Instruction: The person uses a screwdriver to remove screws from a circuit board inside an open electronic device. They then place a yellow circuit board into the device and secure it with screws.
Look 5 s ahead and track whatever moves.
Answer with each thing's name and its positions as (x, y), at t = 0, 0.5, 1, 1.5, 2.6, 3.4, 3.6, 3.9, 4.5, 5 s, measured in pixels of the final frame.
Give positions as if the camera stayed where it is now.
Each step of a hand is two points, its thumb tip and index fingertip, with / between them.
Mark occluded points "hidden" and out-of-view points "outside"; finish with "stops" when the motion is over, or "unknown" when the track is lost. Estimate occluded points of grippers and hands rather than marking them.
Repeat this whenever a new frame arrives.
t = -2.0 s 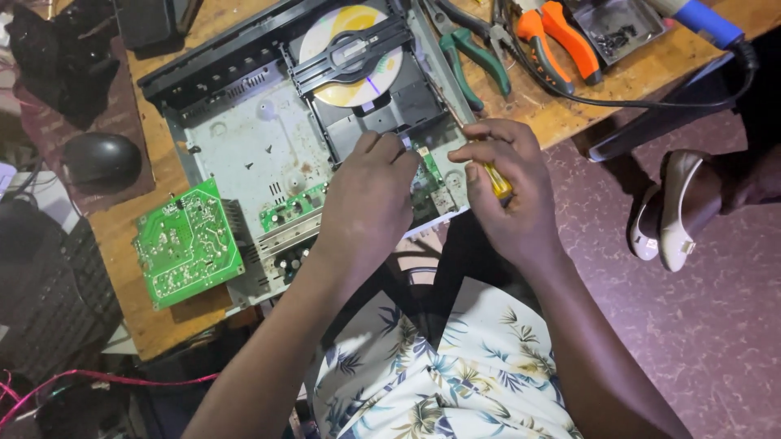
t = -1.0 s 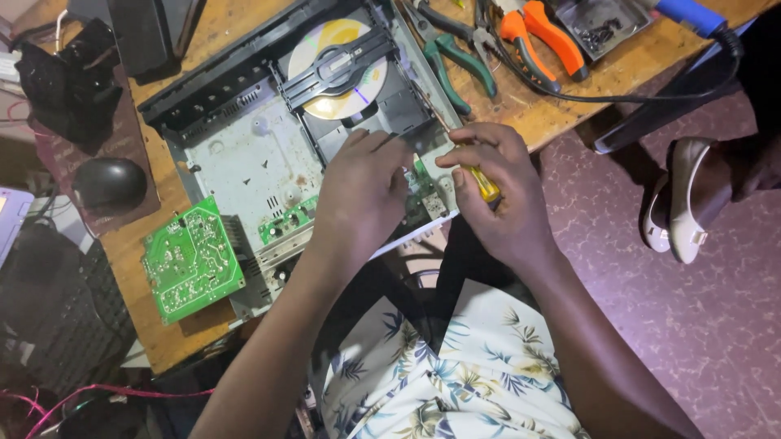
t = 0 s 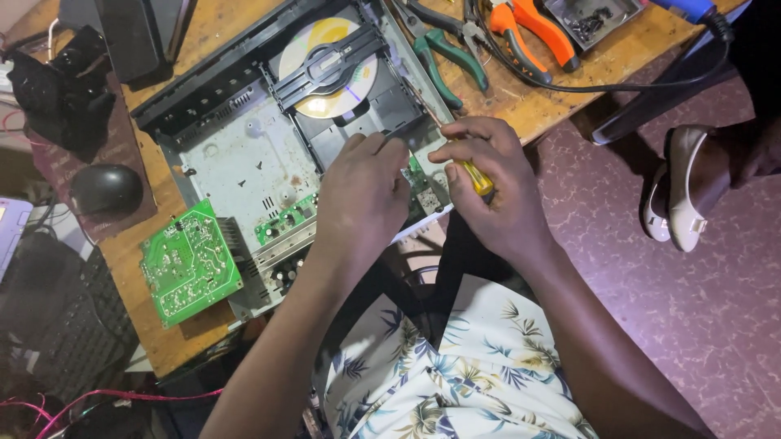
yellow-handled screwdriver: (461, 159) (462, 158) (462, 156) (463, 161) (464, 161) (458, 160) (463, 163) (460, 168) (522, 149) (459, 185)
left hand: (392, 177)/(399, 170) (392, 180)/(398, 175) (388, 175)/(399, 172) (383, 170)/(394, 173) (377, 170)/(399, 177) (377, 181)/(390, 185) (380, 187)/(390, 190) (377, 197)/(393, 186) (362, 210)/(396, 175) (375, 214)/(400, 177)
right hand: (452, 165)/(432, 157) (452, 165)/(434, 156) (454, 164)/(433, 155) (453, 164)/(434, 156) (454, 167)/(433, 159) (447, 165)/(431, 155) (449, 164)/(432, 153) (442, 167)/(427, 155) (515, 144)/(570, 112) (411, 185)/(422, 182)

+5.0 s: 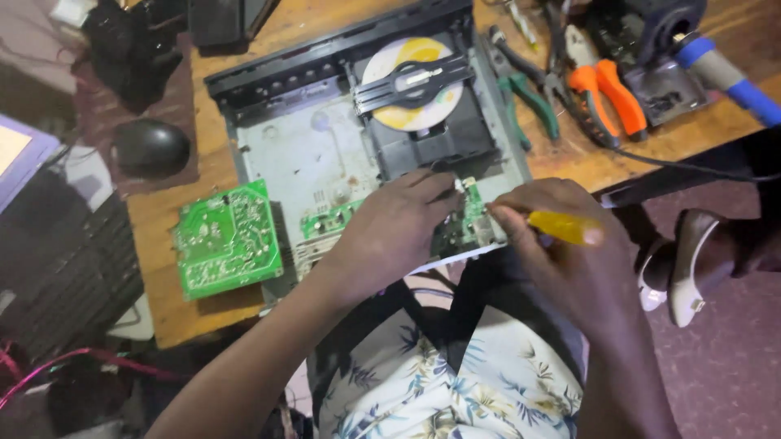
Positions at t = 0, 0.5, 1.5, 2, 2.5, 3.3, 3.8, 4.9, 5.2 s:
yellow-handled screwdriver: (543, 222) (569, 230) (559, 231) (561, 242) (541, 253) (562, 253) (546, 250) (622, 193) (557, 99)
yellow circuit board with green underside: (228, 240) (228, 240) (228, 240) (228, 240) (228, 240) (228, 240) (228, 240) (246, 232) (228, 236)
left hand: (430, 229)/(462, 200) (426, 225)/(459, 197) (428, 217)/(455, 202) (424, 205)/(463, 188) (420, 206)/(458, 187) (427, 204)/(455, 192) (439, 211)/(458, 202) (187, 275)/(187, 245) (284, 184)/(298, 179)
right hand: (499, 212)/(500, 211) (515, 207)/(503, 199) (490, 213)/(496, 205) (478, 223)/(489, 208) (486, 228)/(479, 220) (499, 219)/(499, 214) (495, 217)/(491, 215) (582, 214)/(565, 207) (547, 134)/(557, 108)

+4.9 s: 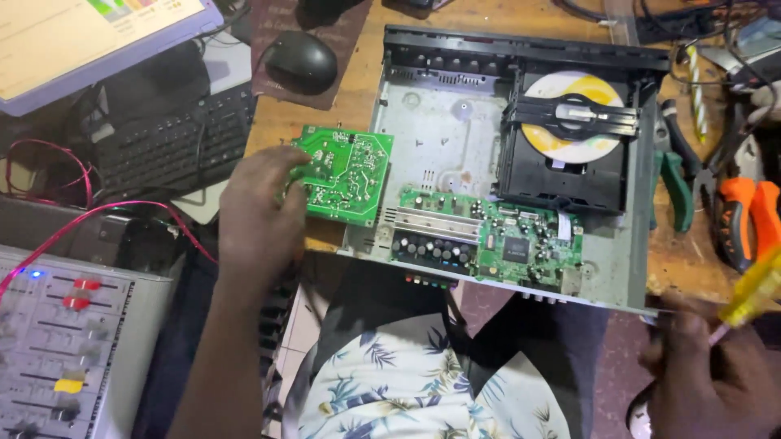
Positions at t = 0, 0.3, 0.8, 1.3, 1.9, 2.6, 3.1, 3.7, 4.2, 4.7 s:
yellow-handled screwdriver: (735, 312) (701, 194) (661, 182) (663, 188) stops
yellow circuit board with green underside: (342, 174) (322, 170) (322, 170) (322, 170) (322, 170) (322, 170) (322, 170) (322, 170) (329, 172) (329, 171)
small white strip: hidden hidden hidden hidden (538, 262) (655, 291) (602, 264) hidden hidden hidden
left hand: (295, 186)/(308, 161) (406, 149)/(421, 151) (418, 160)/(429, 156) (432, 156)/(438, 140) (530, 264)/(519, 253) (620, 294)/(629, 285) (599, 274)/(596, 252) (545, 294)/(575, 270) (312, 191)/(295, 163) (285, 175)/(273, 142)
right hand: (694, 312)/(674, 297) (683, 222)/(707, 203) (653, 234)/(663, 196) (563, 253)/(549, 228) (554, 271)/(553, 265) (685, 273)/(689, 275) (597, 291)/(605, 280) (716, 272)/(716, 272) (726, 248)/(724, 222) (436, 232)/(422, 200)

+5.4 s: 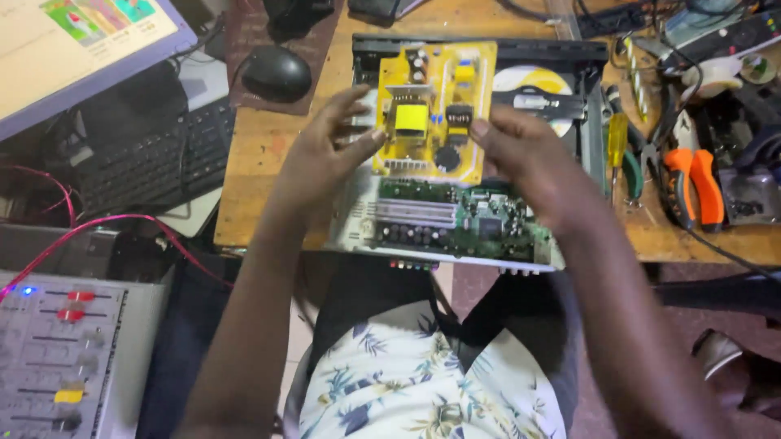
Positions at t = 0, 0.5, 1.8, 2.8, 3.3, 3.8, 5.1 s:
yellow circuit board with green underside: (434, 112) (423, 119) (419, 130) (402, 122) (398, 131) (393, 140) (384, 129)
left hand: (383, 136)/(370, 90) (387, 145)/(377, 98) (387, 60)/(386, 34) (379, 150)/(358, 98) (372, 151)/(358, 110) (367, 163)/(367, 118) (332, 182)/(340, 150)
right hand: (477, 121)/(471, 114) (458, 132)/(474, 79) (470, 114)/(459, 110) (431, 148)/(456, 165) (422, 156)/(455, 169) (423, 162)/(447, 159) (447, 252)/(423, 239)

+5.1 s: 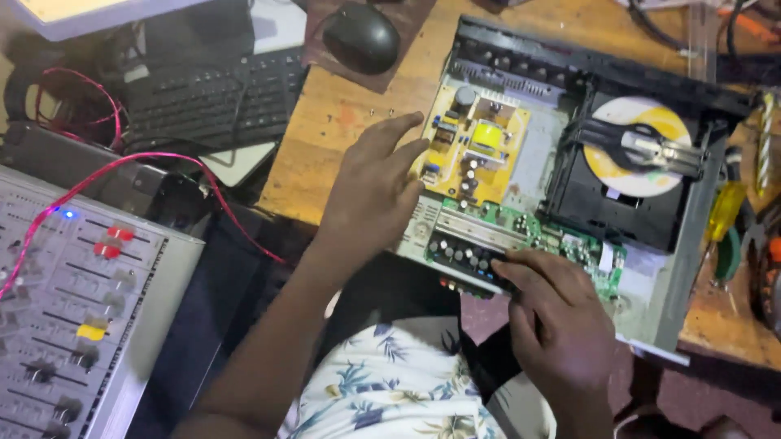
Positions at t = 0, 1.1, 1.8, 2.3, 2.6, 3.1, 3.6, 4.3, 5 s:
yellow-handled screwdriver: (715, 234) (715, 234) (715, 238) outside (687, 217) (668, 226) (626, 185) (567, 145) (558, 140)
small metal screw: hidden hidden hidden hidden (531, 206) (526, 192) (517, 186) hidden hidden
left hand: (410, 179)/(429, 147) (348, 165)/(352, 151) (364, 165)/(368, 158) (419, 160)/(426, 159) (527, 189)/(527, 194) (527, 198)/(523, 191) (517, 195)/(538, 176) (498, 181)/(504, 186) (531, 185)/(522, 187)
right hand: (521, 291)/(496, 269) (733, 347)/(724, 327) (709, 282)/(751, 253) (736, 327)/(762, 280) (623, 214)/(628, 204) (608, 207)/(610, 199) (569, 191)/(572, 184) (535, 177)/(542, 180) (511, 177)/(533, 164)

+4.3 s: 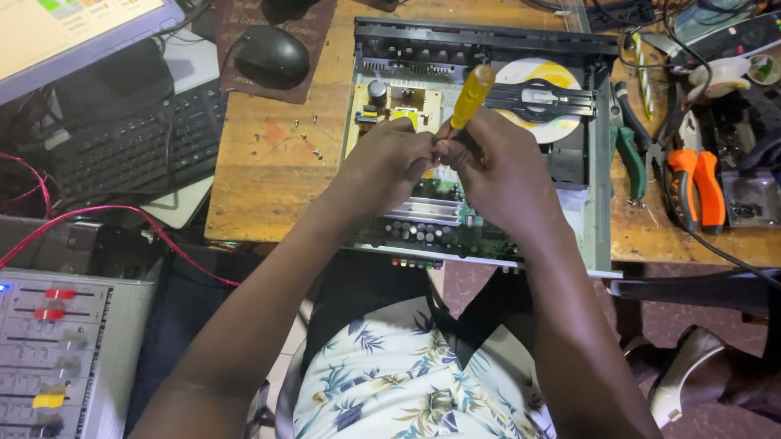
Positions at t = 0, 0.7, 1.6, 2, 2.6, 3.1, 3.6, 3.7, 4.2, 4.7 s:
yellow-handled screwdriver: (464, 112) (455, 111) (446, 119) (453, 136) (473, 140) (515, 122) (515, 117) (497, 116) (509, 99) outside
small metal screw: hidden hidden hidden hidden hidden (316, 157) (358, 164) (384, 164) (398, 153) (415, 59)
left hand: (423, 160)/(429, 163) (444, 154)/(438, 159) (441, 154)/(432, 163) (409, 126)/(419, 116) (308, 108)/(307, 119) (311, 154)/(317, 153) (360, 164)/(354, 159) (382, 171)/(381, 162) (401, 164)/(397, 154) (398, 40)/(399, 32)
right hand: (438, 144)/(446, 146) (418, 150)/(433, 134) (411, 153)/(435, 133) (451, 75)/(453, 64) (433, 138)/(439, 97) (481, 110)/(476, 94) (474, 123)/(476, 87) (454, 124)/(452, 87) (466, 105)/(458, 80) outside

